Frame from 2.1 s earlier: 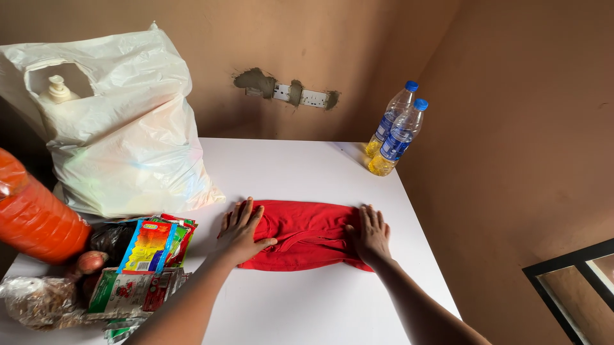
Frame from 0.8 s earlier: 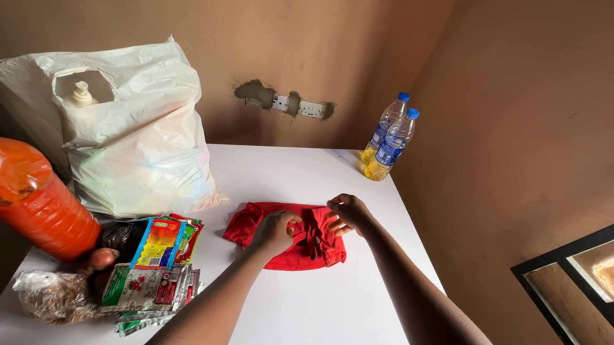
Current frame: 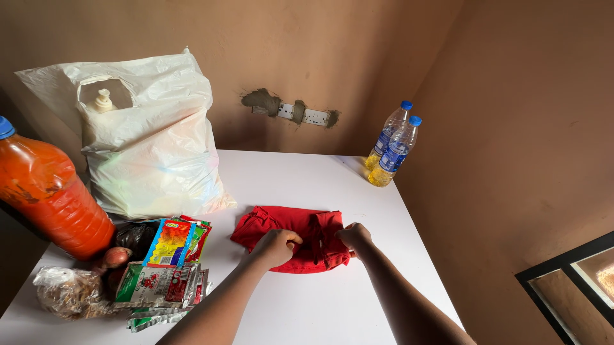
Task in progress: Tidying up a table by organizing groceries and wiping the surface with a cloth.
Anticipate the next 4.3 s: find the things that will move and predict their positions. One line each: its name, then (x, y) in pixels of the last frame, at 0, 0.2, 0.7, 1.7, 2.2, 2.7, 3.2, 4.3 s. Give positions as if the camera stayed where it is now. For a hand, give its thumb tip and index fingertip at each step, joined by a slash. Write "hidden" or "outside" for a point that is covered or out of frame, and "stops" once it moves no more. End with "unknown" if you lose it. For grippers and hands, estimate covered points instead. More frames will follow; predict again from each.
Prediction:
red cloth: (301, 239) (300, 238) (292, 238) (286, 238) (268, 231) (265, 235) (286, 230) (255, 286)
left hand: (290, 245)/(299, 242) (285, 240)/(298, 238) (289, 222)/(288, 221) (274, 237)/(279, 232) (269, 218)/(247, 221) (261, 232)/(251, 232) (252, 227)/(244, 217) (261, 237)/(259, 232)
right hand: (336, 235)/(343, 233) (335, 229)/(340, 227) (306, 214)/(310, 211) (297, 225)/(312, 222) (283, 212)/(275, 207) (254, 229)/(264, 207) (283, 235)/(278, 213) (242, 277)/(240, 253)

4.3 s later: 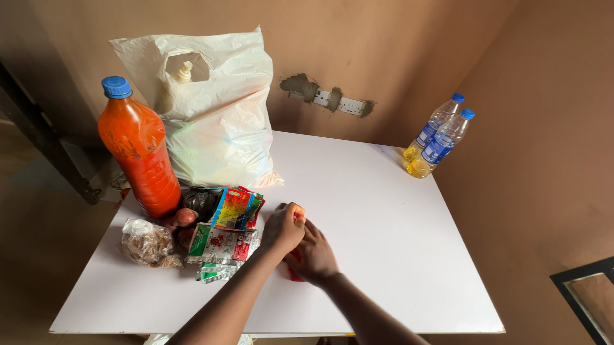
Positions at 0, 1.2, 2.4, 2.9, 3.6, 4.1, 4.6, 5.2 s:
red cloth: (296, 263) (328, 249) (357, 252) (287, 294) (408, 270) (460, 268) (478, 256) (408, 248)
left hand: (302, 218)/(299, 214) (306, 233)/(304, 227) (319, 248)/(319, 242) (318, 239)/(318, 232) (364, 262)/(362, 257) (386, 265)/(385, 260) (388, 266)/(386, 261) (381, 255)/(379, 248)
right hand: (284, 254)/(282, 231) (324, 266)/(324, 240) (339, 262)/(357, 241) (280, 298)/(280, 275) (402, 293)/(407, 263) (455, 283)/(459, 262) (469, 271)/(480, 248) (412, 265)/(408, 243)

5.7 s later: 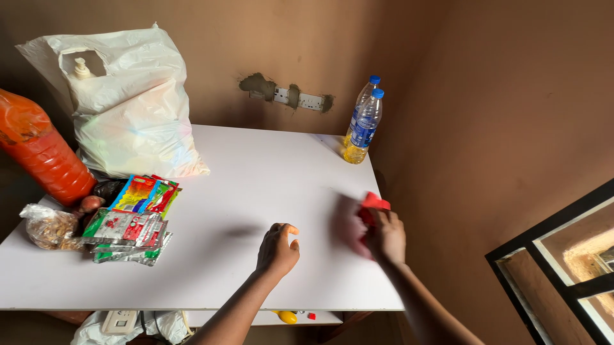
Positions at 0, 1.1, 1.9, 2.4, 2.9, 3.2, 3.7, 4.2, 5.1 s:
red cloth: (372, 218) (404, 235) (215, 257) (222, 220) (218, 182) (229, 171) (275, 158) (249, 153) (287, 150)
left hand: (294, 243)/(294, 234) (245, 220)/(245, 208) (229, 210)/(227, 195) (231, 205)/(232, 195) (235, 194)/(235, 186) (237, 187)/(236, 180) (229, 167)/(227, 162) (248, 170)/(239, 159) (253, 183)/(258, 168)
right hand: (371, 228)/(373, 211) (401, 234)/(412, 220) (204, 272)/(196, 247) (219, 241)/(215, 225) (220, 209)/(222, 190) (235, 192)/(231, 181) (273, 167)/(270, 153) (250, 170)/(244, 157) (287, 160)/(284, 146)

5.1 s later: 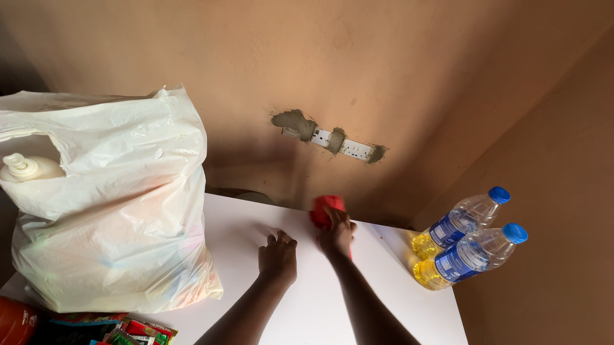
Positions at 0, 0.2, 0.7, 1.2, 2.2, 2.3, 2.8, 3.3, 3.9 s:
red cloth: (329, 216) (349, 203) (320, 224) (277, 210) (234, 219) (232, 224) (270, 304) (250, 321) outside
left hand: (283, 269)/(290, 243) (284, 266)/(289, 241) (287, 235)/(280, 220) (254, 210)/(247, 198) (254, 234)/(252, 225) (256, 237)/(253, 230) (269, 262)/(264, 254) (257, 279)/(253, 269) (251, 313)/(250, 301)
right hand: (328, 230)/(325, 209) (347, 218)/(350, 195) (291, 233)/(315, 218) (251, 219)/(281, 203) (232, 261)/(244, 225) (230, 268)/(242, 230) (262, 309)/(263, 277) (235, 327)/(246, 288) (320, 343)/(321, 303)

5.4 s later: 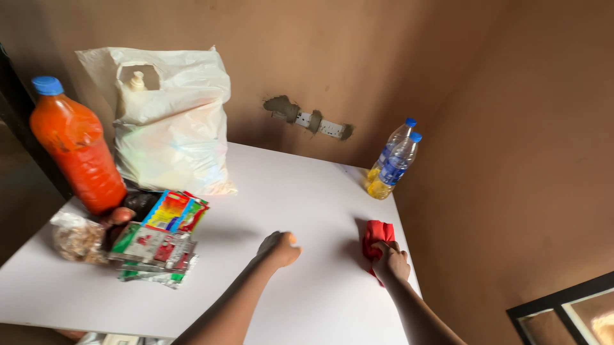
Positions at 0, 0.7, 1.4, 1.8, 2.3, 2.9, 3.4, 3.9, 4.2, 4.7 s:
red cloth: (378, 241) (303, 231) (404, 227) (342, 208) (253, 176) (235, 152) (232, 156) (248, 178) (250, 187) (253, 167)
left hand: (300, 249)/(291, 241) (302, 268)/(289, 253) (305, 257)/(293, 252) (296, 227)/(287, 225) (254, 153)/(248, 162) (230, 138)/(230, 135) (232, 138)/(232, 135) (229, 158)/(227, 151) (229, 160)/(230, 158) (238, 158)/(237, 157)
right hand: (378, 259)/(372, 247) (311, 258)/(302, 234) (402, 244)/(405, 222) (346, 212)/(346, 198) (251, 168)/(258, 159) (237, 128)/(252, 113) (225, 153)/(249, 131) (240, 186)/(262, 166) (243, 190)/(266, 176) (248, 177)/(265, 154)

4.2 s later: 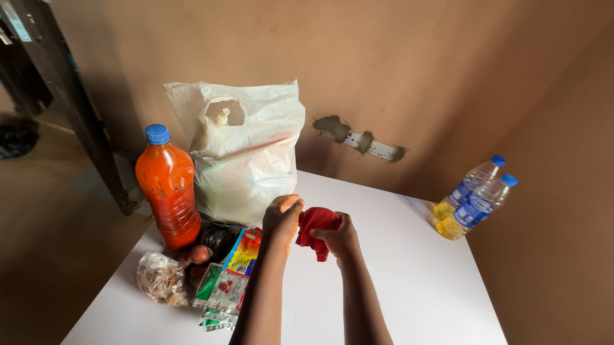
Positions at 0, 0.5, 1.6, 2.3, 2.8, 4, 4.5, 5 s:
red cloth: (318, 229) (316, 204) (304, 205) stops
blue-edged yellow and red sachet: (246, 252) (246, 252) (246, 252) (246, 252) (254, 254) (250, 253) (247, 230) (257, 228)
left hand: (300, 201)/(298, 197) (304, 196)/(300, 193) (283, 199)/(279, 202) (243, 233)/(235, 233) (248, 236)/(238, 235) (245, 241)/(241, 235) (264, 229)/(247, 223) (237, 209)/(239, 202)
right hand: (311, 233)/(331, 216) (311, 215)/(328, 190) (287, 198)/(285, 194) (270, 238)/(275, 230) (269, 240)/(279, 228) (266, 243)/(277, 229) (268, 224)/(279, 210) (283, 226)/(281, 226)

